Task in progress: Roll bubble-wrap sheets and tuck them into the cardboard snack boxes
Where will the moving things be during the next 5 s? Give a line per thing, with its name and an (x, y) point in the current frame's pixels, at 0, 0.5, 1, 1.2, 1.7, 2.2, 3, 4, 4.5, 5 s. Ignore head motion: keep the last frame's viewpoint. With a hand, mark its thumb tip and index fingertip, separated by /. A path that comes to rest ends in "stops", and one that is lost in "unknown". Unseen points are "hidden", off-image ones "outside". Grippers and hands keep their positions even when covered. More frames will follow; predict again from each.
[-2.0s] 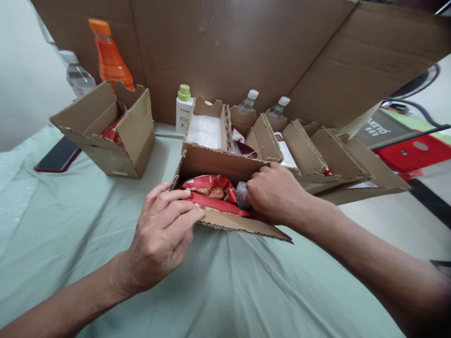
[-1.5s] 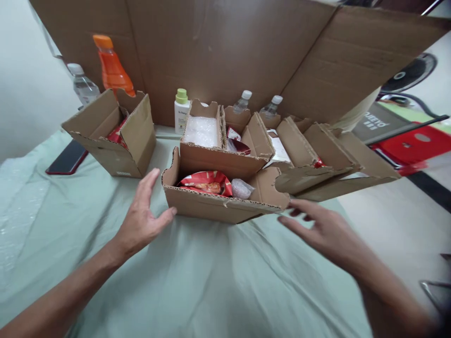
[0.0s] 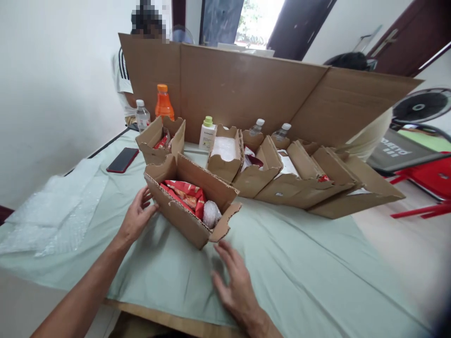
rolled bubble wrap: (211, 213) (210, 215) (203, 215) (195, 203) (191, 172) (196, 164) hidden hidden hidden hidden
open cardboard box with red snack bags: (190, 200) (203, 195) (200, 194) (193, 182) (188, 160) (192, 139) stops
open cardboard box with red snack packets: (161, 139) (161, 139) (161, 139) (161, 139) (161, 139) (161, 139) (161, 139) (161, 139) (156, 200) (219, 186)
left hand: (160, 204)/(153, 186) (185, 228)/(179, 202) (185, 231)/(183, 214) (181, 217)/(180, 215) (176, 187)/(174, 191) (192, 196)/(196, 186) (180, 185)/(183, 179) (141, 157)/(133, 140) (118, 185)/(129, 184) (173, 187)/(184, 182)
right hand: (217, 266)/(216, 241) (215, 232)/(215, 230) (212, 229)/(211, 230) (208, 220)/(204, 217) (210, 221)/(205, 221) (210, 220)/(205, 221) (210, 220)/(205, 222) (212, 217)/(208, 217) (196, 243)/(198, 216) (230, 211)/(232, 200)

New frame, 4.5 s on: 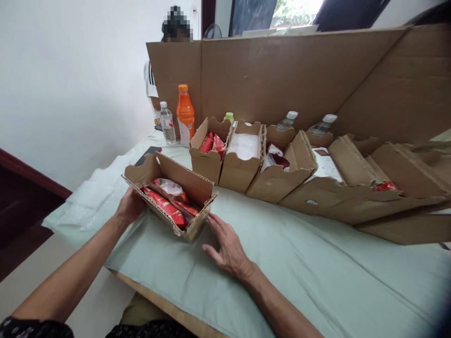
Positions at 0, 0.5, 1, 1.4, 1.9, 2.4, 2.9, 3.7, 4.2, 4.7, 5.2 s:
open cardboard box with red snack packets: (171, 196) (233, 187) (240, 182) (230, 190) stops
bubble-wrap sheet: (88, 195) (88, 195) (88, 195) (88, 195) (88, 195) (80, 193) (184, 242) (210, 254) (212, 268) (221, 276) (216, 287)
left hand: (139, 180)/(148, 179) (186, 185)/(198, 181) unknown
right hand: (205, 244)/(209, 216) (245, 215)/(249, 204) (246, 214)/(253, 212) (249, 235)/(256, 225) (251, 236)/(257, 228) (251, 236)/(257, 227) (240, 246)/(237, 238) (238, 256)/(226, 254) (237, 264)/(226, 265) (241, 258)/(234, 261) (242, 254)/(238, 246)

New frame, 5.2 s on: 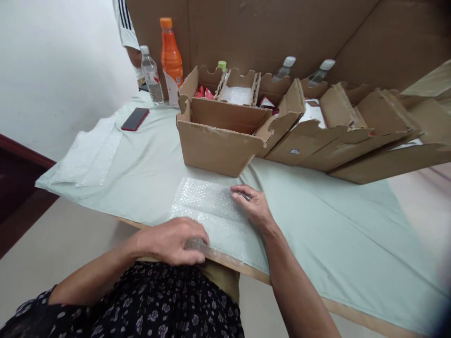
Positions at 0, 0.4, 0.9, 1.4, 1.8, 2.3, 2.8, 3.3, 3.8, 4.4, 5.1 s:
bubble-wrap sheet: (210, 218) (207, 217) (209, 217) (207, 213) (207, 212) (211, 212) (207, 211) stops
left hand: (200, 249)/(206, 242) (173, 190)/(173, 180) (180, 188)/(186, 180) (180, 185)/(185, 180) (181, 185)/(185, 181) (190, 191)/(193, 179) (197, 197)/(197, 181) (199, 195)/(200, 180) (198, 195)/(196, 180) (197, 198)/(196, 184) (185, 195)/(185, 186)
right hand: (232, 194)/(230, 191) (237, 200)/(234, 183) (242, 197)/(237, 182) (243, 193)/(241, 181) (243, 191)/(240, 182) (243, 188)/(241, 179) (220, 197)/(223, 183) (219, 196)/(221, 182) (227, 193)/(231, 182) (220, 197)/(221, 186) (234, 194)/(235, 185)

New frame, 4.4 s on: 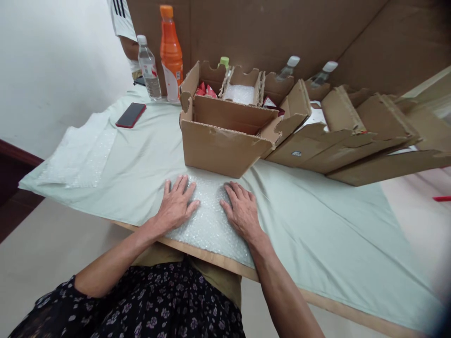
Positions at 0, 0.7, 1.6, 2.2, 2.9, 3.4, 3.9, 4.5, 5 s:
bubble-wrap sheet: (208, 214) (207, 212) (204, 204) (203, 204) (204, 204) (201, 203) (209, 203) stops
left hand: (198, 200)/(197, 185) (186, 197)/(185, 187) (183, 181)/(184, 172) (184, 199)/(183, 182) (187, 199)/(187, 183) (187, 198)/(186, 183) (185, 202)/(185, 188) (183, 207)/(188, 199) (183, 210)/(188, 202)
right hand: (222, 199)/(223, 187) (236, 195)/(237, 186) (239, 193)/(236, 187) (225, 198)/(222, 190) (219, 201)/(216, 192) (214, 203)/(209, 193) (243, 193)/(241, 185) (233, 196)/(229, 191) (219, 204)/(217, 195)

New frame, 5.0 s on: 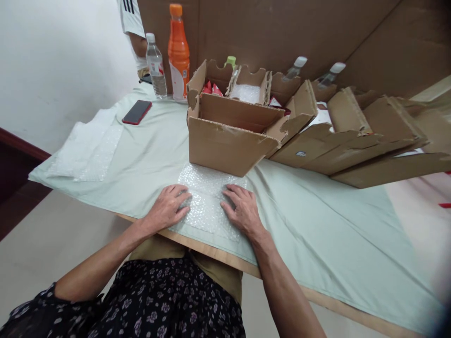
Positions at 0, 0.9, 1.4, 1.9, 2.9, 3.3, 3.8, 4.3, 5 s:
bubble-wrap sheet: (209, 201) (208, 200) (207, 198) (211, 183) (218, 184) (214, 183) (209, 185) (190, 200) (188, 200)
left hand: (187, 207)/(191, 199) (188, 211)/(193, 201) (192, 215)/(194, 199) (188, 182)/(190, 184) (188, 175)/(189, 164) (196, 185)/(203, 177) (182, 186)/(191, 184) (170, 183)/(183, 179) (182, 234)/(188, 222)
right hand: (222, 202)/(221, 193) (221, 204)/(219, 196) (213, 222)/(207, 211) (223, 197)/(219, 189) (246, 186)/(247, 179) (229, 192)/(226, 187) (226, 203)/(226, 196) (187, 235)/(186, 230) (197, 231)/(191, 228)

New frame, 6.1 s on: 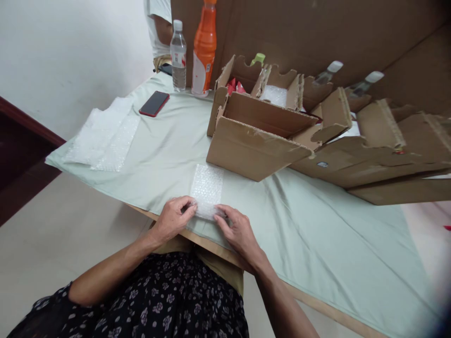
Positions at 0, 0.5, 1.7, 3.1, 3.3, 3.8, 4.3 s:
bubble-wrap sheet: (206, 192) (207, 192) (206, 192) (207, 195) (207, 195) (202, 203) (206, 202)
left hand: (195, 205)/(196, 209) (191, 201)/(196, 192) (187, 202)/(195, 191) (192, 195)/(196, 189) (193, 196)/(197, 187) (191, 203)/(196, 196) (196, 193)/(197, 189)
right hand: (217, 215)/(212, 207) (219, 211)/(218, 200) (207, 220)/(203, 209) (211, 214)/(209, 204) (210, 213)/(205, 205) (213, 211)/(208, 206) (215, 208)/(212, 199)

